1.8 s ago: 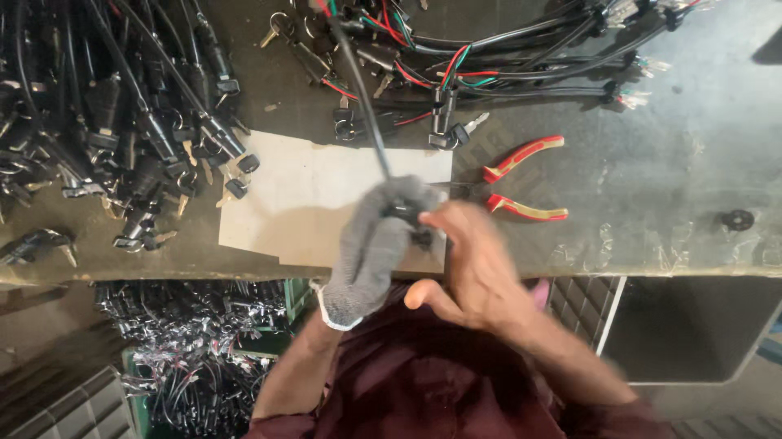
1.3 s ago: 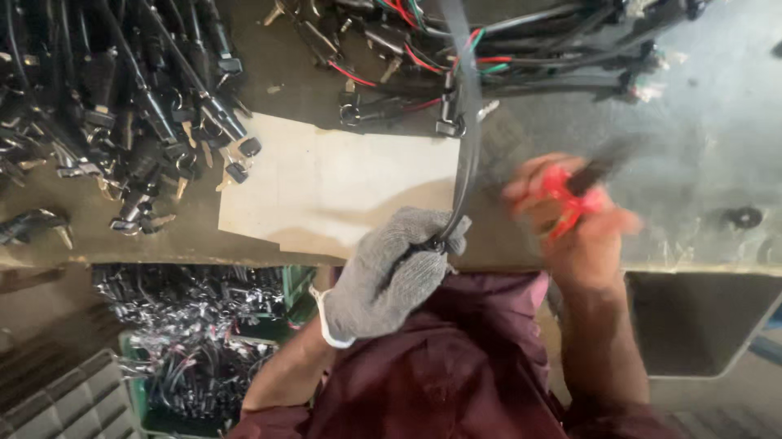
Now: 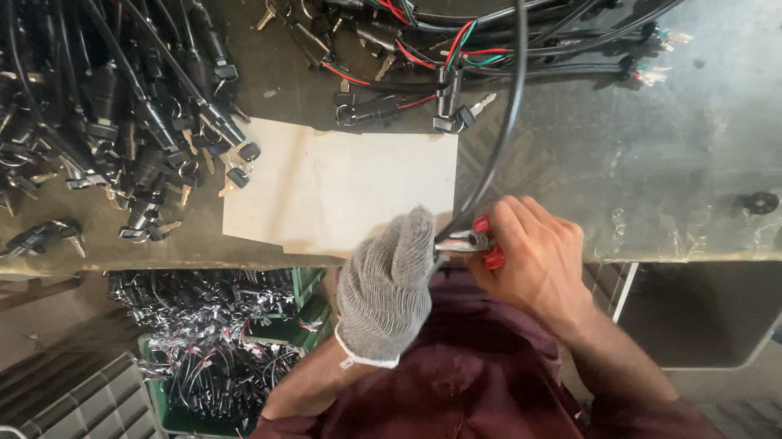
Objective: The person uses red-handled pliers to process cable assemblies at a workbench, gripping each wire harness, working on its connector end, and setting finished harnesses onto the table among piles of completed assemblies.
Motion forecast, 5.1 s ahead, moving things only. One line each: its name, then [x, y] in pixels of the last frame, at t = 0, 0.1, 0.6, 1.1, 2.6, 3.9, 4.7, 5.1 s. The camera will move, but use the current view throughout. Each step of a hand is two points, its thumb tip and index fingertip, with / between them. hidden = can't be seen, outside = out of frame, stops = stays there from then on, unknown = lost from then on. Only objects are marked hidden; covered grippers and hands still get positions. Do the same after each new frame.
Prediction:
red-handled needle-nose pliers: [484, 241] [484, 238] [484, 247] [473, 219] [512, 162] stops
black key-switch wire harness: [501, 146] [499, 141] [541, 189] [473, 176] hidden hidden hidden hidden
black key-switch wire harness: [501, 15] [501, 15] [501, 15] [501, 15] [450, 311] [416, 155] [352, 183] [420, 128]
left hand: [427, 257]/[417, 213] [421, 254]/[421, 212] [450, 301]/[440, 222] [414, 248]/[389, 186] [451, 235]/[477, 220] [405, 218]/[432, 200] [456, 263]/[437, 214] [467, 269]/[437, 195]
right hand: [473, 248]/[494, 229] [478, 246]/[492, 227] [432, 231]/[462, 219] [451, 222]/[473, 190] [458, 344]/[447, 318] [482, 203]/[467, 179] [466, 251]/[451, 212] [467, 236]/[453, 228]

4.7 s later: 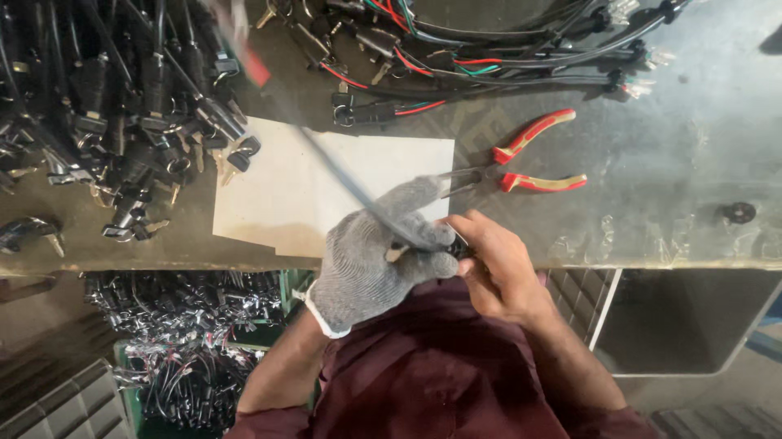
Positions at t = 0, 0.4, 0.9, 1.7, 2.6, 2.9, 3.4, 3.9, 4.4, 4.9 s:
red-handled needle-nose pliers: [505, 169] [505, 169] [505, 169] [507, 170] [488, 226] [481, 237] [484, 250] [477, 258] [472, 230] [501, 165]
black key-switch wire harness: [348, 185] [417, 133] [353, 204] [414, 112] [529, 187] [491, 149] [502, 156] [556, 199] [533, 162] hidden
left hand: [450, 267]/[432, 218] [461, 273]/[434, 198] [455, 305]/[469, 267] [411, 211]/[427, 189] [444, 289]/[442, 197] [450, 270]/[425, 204] [431, 256]/[437, 217] [466, 313]/[470, 228] [428, 251]/[413, 188] [333, 158]/[269, 90]
right hand: [459, 256]/[445, 217] [460, 241]/[446, 233] [450, 282]/[431, 272] [491, 209]/[517, 133] [443, 212]/[479, 207] [463, 242]/[479, 215] [472, 255]/[485, 236] [435, 232]/[466, 225] [458, 232]/[471, 207] [454, 83]/[450, 56]

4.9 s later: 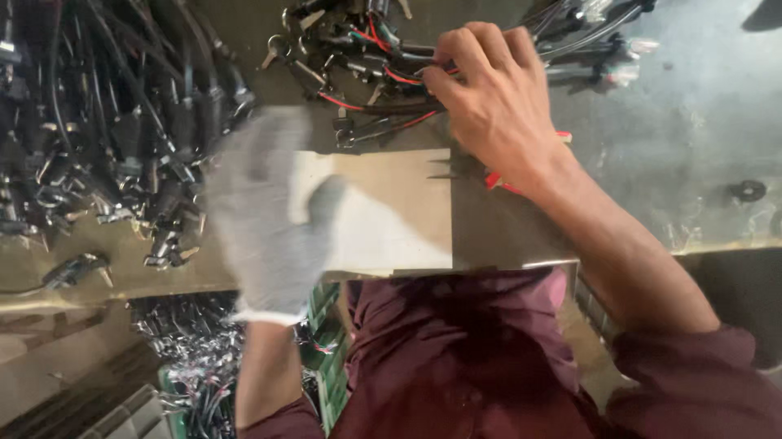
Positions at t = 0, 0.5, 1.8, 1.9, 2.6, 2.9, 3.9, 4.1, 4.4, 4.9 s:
black key-switch wire harness: [458, 80] [531, 172] [379, 241] [499, 321] [419, 174] [324, 266] [382, 163] [377, 157] [336, 233] [361, 126]
left hand: [336, 178]/[274, 123] [455, 285]/[477, 265] [451, 262]/[460, 246] [503, 314]/[512, 297] [419, 234]/[436, 221] [453, 259]/[433, 235] [452, 269]/[455, 220] [467, 278]/[469, 236] [459, 291]/[464, 274] [398, 214]/[409, 184]
right hand: [443, 97]/[436, 74] [492, 204]/[510, 168] [461, 267]/[467, 227] [557, 370]/[489, 310] [480, 202]/[475, 158] [467, 250]/[460, 223] [462, 255]/[449, 255] [462, 260]/[434, 242] [470, 290]/[430, 256] [457, 230]/[491, 160]

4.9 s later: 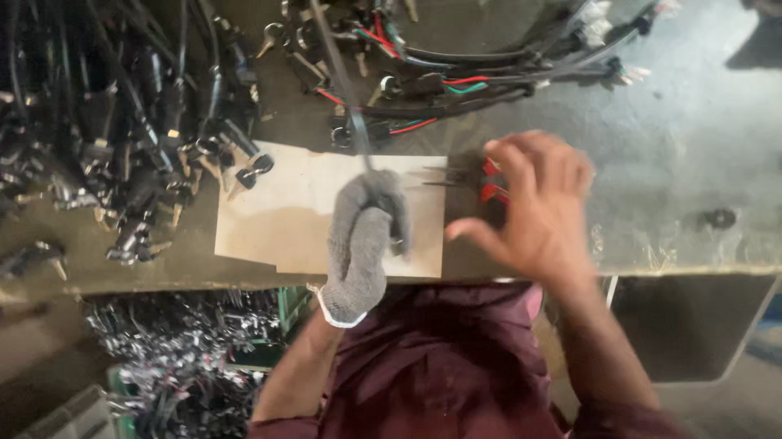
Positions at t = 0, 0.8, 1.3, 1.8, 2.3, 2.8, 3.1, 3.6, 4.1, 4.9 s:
red-handled needle-nose pliers: [490, 180] [474, 243] [469, 253] [466, 266] [478, 271] [480, 185] [485, 181] stops
black key-switch wire harness: [358, 128] [545, 185] [501, 165] [499, 167] [553, 260] [238, 197] hidden hidden hidden hidden
black key-switch wire harness: [397, 112] [397, 112] [397, 112] [397, 112] [397, 112] [397, 112] [416, 118] [533, 172] [377, 372] [579, 398]
left hand: [389, 221]/[401, 190] [414, 289]/[409, 213] [443, 284]/[410, 223] [438, 278]/[414, 214] [446, 333]/[443, 232] [266, 200]/[209, 142] [310, 169]/[250, 105] [451, 272]/[468, 262] [479, 293]/[483, 286] [538, 394]/[547, 366]
right hand: [446, 240]/[485, 172] [430, 236]/[471, 229] [439, 250]/[464, 236] [445, 268]/[466, 245] [447, 268]/[462, 245] [452, 208]/[478, 157] [435, 126]/[428, 102] [558, 179]/[581, 150] [437, 352]/[418, 327] outside

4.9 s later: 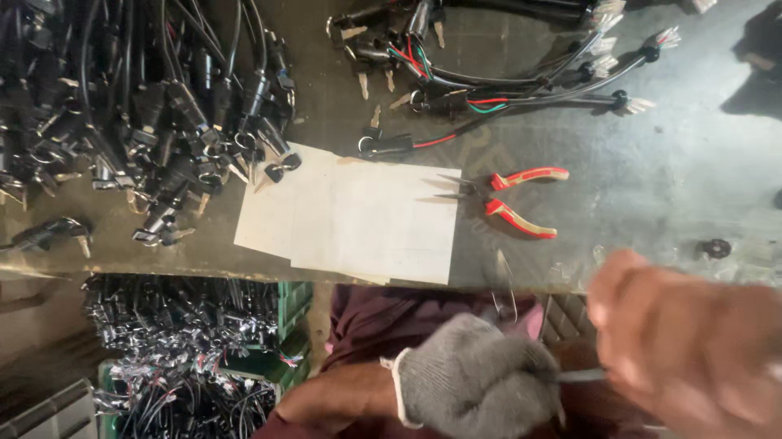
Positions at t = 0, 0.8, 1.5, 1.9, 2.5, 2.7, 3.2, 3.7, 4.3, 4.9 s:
red-handled needle-nose pliers: [497, 195] [497, 195] [497, 195] [497, 195] [497, 195] [497, 195] [551, 215] [483, 254] [482, 266] [477, 265]
black key-switch wire harness: [580, 376] [340, 244] [358, 203] [381, 196] [392, 182] [407, 154] [509, 178] [538, 213] [503, 188] [500, 192]
left hand: [536, 401]/[547, 374] [445, 256]/[438, 235] [450, 272]/[442, 239] [450, 280]/[458, 244] [445, 272]/[452, 263] [433, 244]/[442, 210] [438, 262]/[455, 243] [431, 291]/[432, 222] [441, 284]/[426, 230] [452, 296]/[445, 229]
right hand: outside/[766, 338] [450, 277]/[460, 233] [463, 273]/[457, 237] [453, 274]/[435, 259] [446, 280]/[437, 248] [445, 263]/[470, 217] [511, 245]/[514, 210] [439, 246]/[479, 242] [473, 274]/[486, 256] [458, 268]/[477, 250]

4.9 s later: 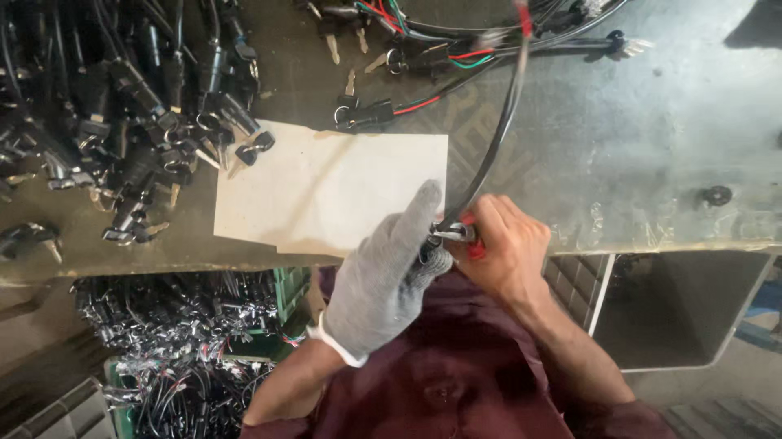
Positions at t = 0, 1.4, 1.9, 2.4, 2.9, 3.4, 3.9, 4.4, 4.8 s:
red-handled needle-nose pliers: [470, 234] [490, 176] stops
black key-switch wire harness: [455, 38] outside outside [530, 140] [543, 179] [364, 262] [488, 319] [432, 188] [349, 228]
left hand: [446, 269]/[434, 198] [390, 206]/[363, 145] [410, 199]/[403, 143] [466, 228]/[467, 181] [445, 266]/[450, 229] [347, 250]/[354, 219] [519, 356]/[524, 331] [404, 226]/[435, 224] [424, 243]/[409, 216]
right hand: [451, 238]/[470, 217] outside outside [514, 160]/[502, 154] [500, 228]/[509, 182] [388, 281]/[398, 270] [624, 320]/[553, 343] [581, 192]/[570, 138] [450, 246]/[441, 219]

